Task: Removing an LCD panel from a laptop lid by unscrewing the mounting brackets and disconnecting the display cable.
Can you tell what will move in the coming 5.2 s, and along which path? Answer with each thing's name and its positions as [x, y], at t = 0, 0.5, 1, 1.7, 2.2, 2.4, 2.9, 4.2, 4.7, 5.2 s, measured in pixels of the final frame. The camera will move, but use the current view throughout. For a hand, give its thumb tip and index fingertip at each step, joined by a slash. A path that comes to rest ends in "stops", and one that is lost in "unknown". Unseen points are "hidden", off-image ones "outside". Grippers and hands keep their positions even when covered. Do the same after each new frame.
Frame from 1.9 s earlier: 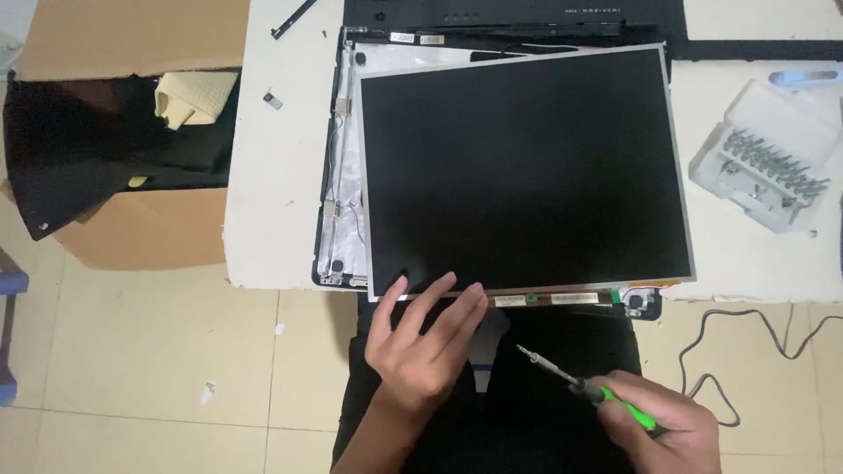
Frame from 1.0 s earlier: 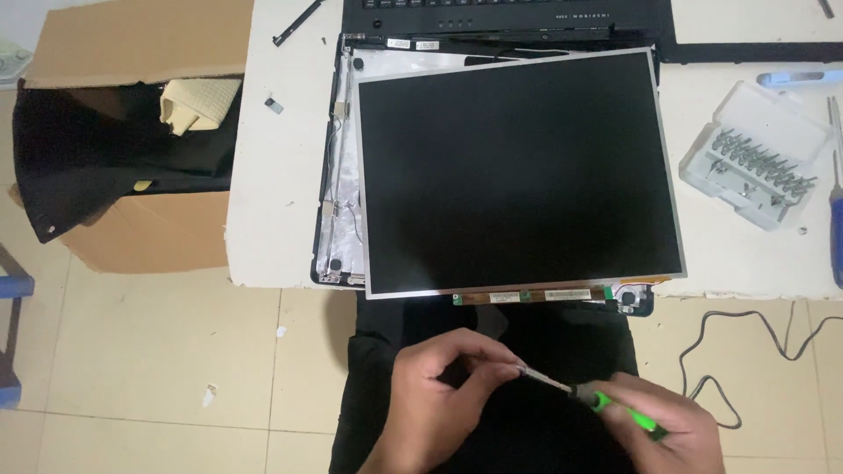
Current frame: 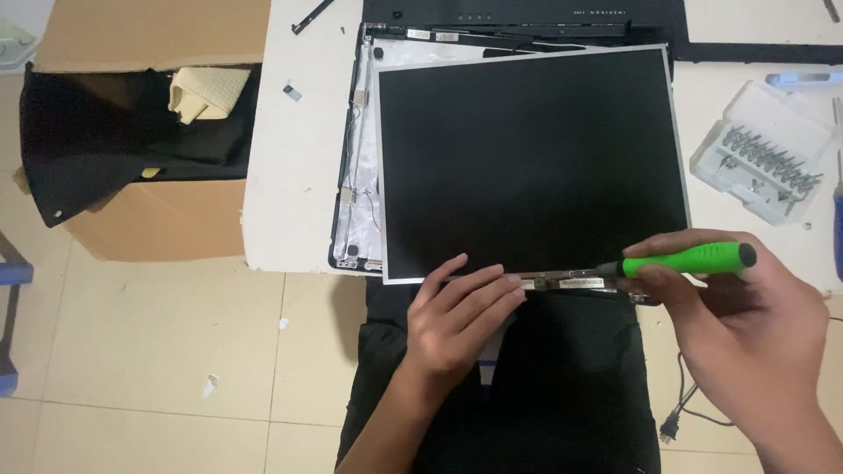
green-handled screwdriver: [645, 267] [638, 269] [620, 276] [620, 268] [564, 280] [587, 279] [567, 278] hidden hidden [602, 261]
right hand: [639, 265]/[645, 255] [626, 277]/[634, 257] [594, 302]/[588, 267] [688, 277]/[590, 247] [637, 328]/[560, 270] [594, 321]/[592, 262] [644, 288]/[629, 294] [625, 274]/[638, 290] [598, 271]/[604, 282] [623, 264]/[635, 262]

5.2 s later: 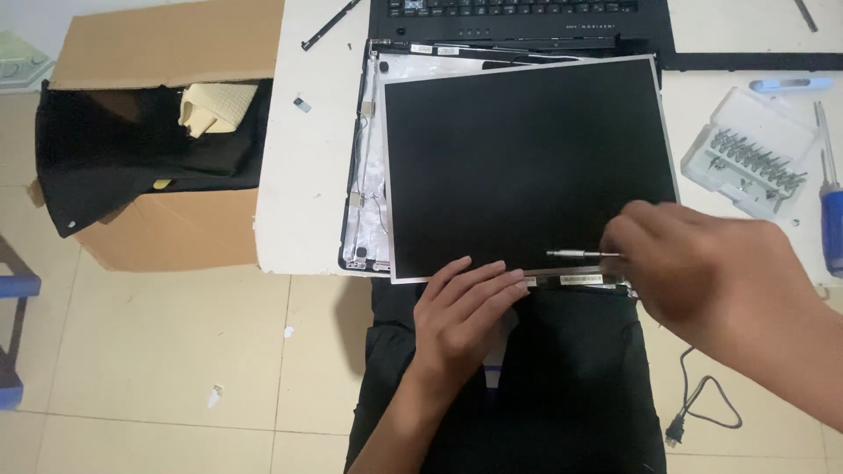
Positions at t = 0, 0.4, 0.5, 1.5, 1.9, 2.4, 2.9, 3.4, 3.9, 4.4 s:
green-handled screwdriver: [599, 255] [584, 278] [576, 275] [570, 276] [575, 273] [585, 263] [596, 274] [604, 292] [586, 294] [588, 294]
left hand: [515, 290]/[527, 286] [507, 288]/[527, 285] [510, 293]/[528, 287] [510, 297]/[524, 291] [514, 302]/[519, 293] [489, 310]/[504, 298] [466, 297]/[478, 291] [467, 294]/[479, 292] [460, 298]/[477, 290] [449, 295]/[474, 285]
right hand: [620, 258]/[630, 255] [611, 292]/[605, 275] [603, 284]/[595, 273] [604, 282]/[599, 282] [606, 281]/[601, 273] [550, 285]/[571, 261] [560, 300]/[574, 270] [572, 294]/[568, 284] [574, 290]/[570, 286] [577, 294]/[577, 286]

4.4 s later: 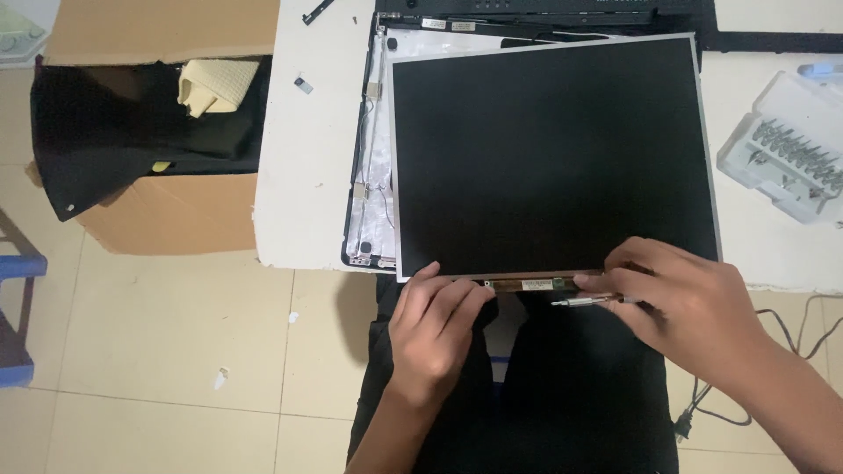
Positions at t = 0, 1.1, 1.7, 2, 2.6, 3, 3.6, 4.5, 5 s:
green-handled screwdriver: [609, 299] [535, 335] [533, 334] [531, 333] [528, 329] stops
left hand: [460, 300]/[487, 289] [455, 291]/[471, 283] [471, 289]/[482, 288] [467, 283]/[484, 275] [458, 277]/[491, 279] [458, 280]/[493, 285] [469, 276]/[497, 284] [482, 289]/[500, 291] [493, 295]/[506, 286]
right hand: [597, 298]/[597, 289] [531, 296]/[517, 281] [536, 294]/[520, 280] [530, 287]/[520, 283] [525, 286]/[519, 281] [529, 288]/[521, 285] [544, 291]/[527, 298] stops

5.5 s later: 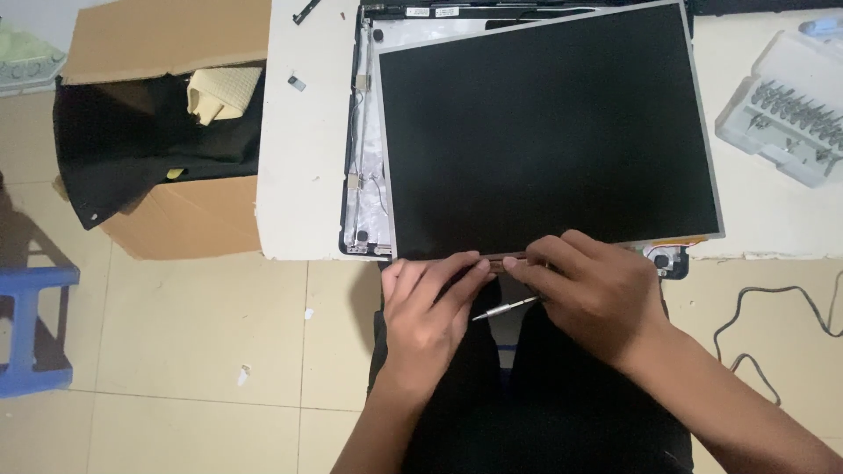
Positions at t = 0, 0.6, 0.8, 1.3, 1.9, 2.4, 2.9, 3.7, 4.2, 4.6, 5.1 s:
green-handled screwdriver: [519, 304] [518, 303] [519, 304] [519, 307] [640, 196] [609, 224] [562, 229] [534, 240] [495, 247] [486, 254] [474, 264]
LCD panel: [548, 132] [548, 132] [548, 132] [547, 134] [540, 138] [535, 138] stops
left hand: [478, 273]/[489, 263] [490, 283]/[475, 282] [464, 281]/[461, 292] [484, 261]/[491, 265] stops
right hand: [529, 266]/[520, 274] [523, 260]/[512, 261] [519, 264]/[513, 263] [518, 267]/[512, 262] [618, 241]/[622, 177] [607, 243]/[579, 194] [548, 240]/[594, 170] [518, 266]/[526, 215] [546, 271]/[474, 248] [529, 280]/[512, 268] [534, 275]/[474, 265]

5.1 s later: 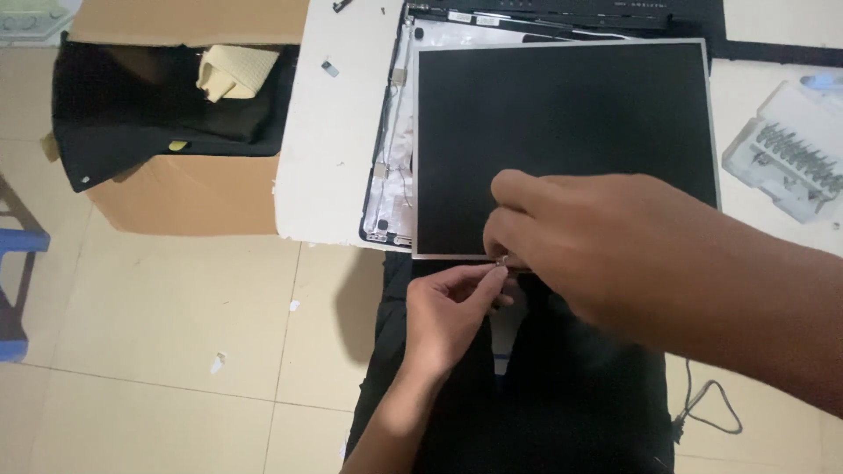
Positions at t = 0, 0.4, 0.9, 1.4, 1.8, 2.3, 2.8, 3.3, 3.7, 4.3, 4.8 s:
green-handled screwdriver: [504, 257] [519, 248] [517, 235] [508, 258] [508, 255] [513, 254] [517, 254] [528, 243] [536, 235] [546, 244] [509, 257]
right hand: [562, 273]/[506, 258] [582, 276]/[502, 246] [507, 244]/[527, 213] [534, 234]/[535, 238] [531, 254]/[534, 238] [554, 243]/[545, 228] [532, 277]/[509, 243] [546, 285]/[505, 266] [536, 261]/[519, 190] [548, 266]/[534, 224] [529, 259]/[512, 243]

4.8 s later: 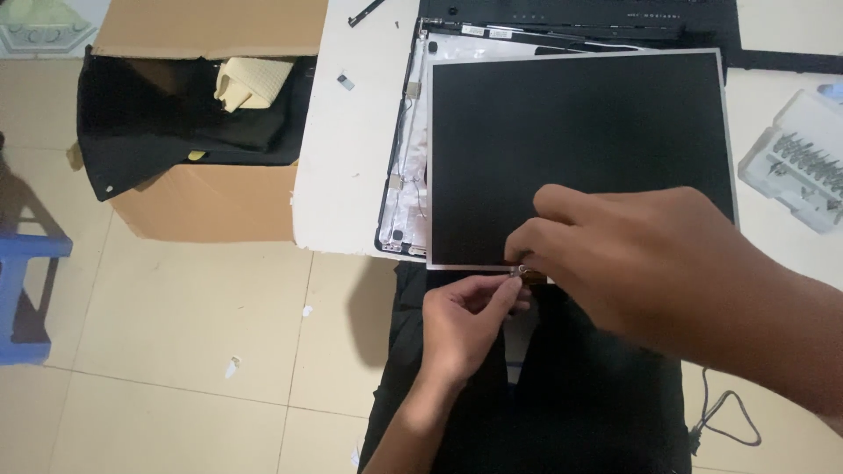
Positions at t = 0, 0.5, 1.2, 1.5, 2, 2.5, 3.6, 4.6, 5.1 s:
green-handled screwdriver: [523, 270] [557, 265] [548, 250] [524, 267] [521, 267] [522, 269] [536, 250] [536, 264] [526, 267]
right hand: [543, 272]/[526, 257] [608, 279]/[528, 247] [539, 268]/[530, 228] [546, 289]/[522, 255] [555, 292]/[515, 259] [580, 259]/[535, 266] [590, 259]/[536, 238] [555, 310]/[529, 267] [574, 280]/[542, 251]

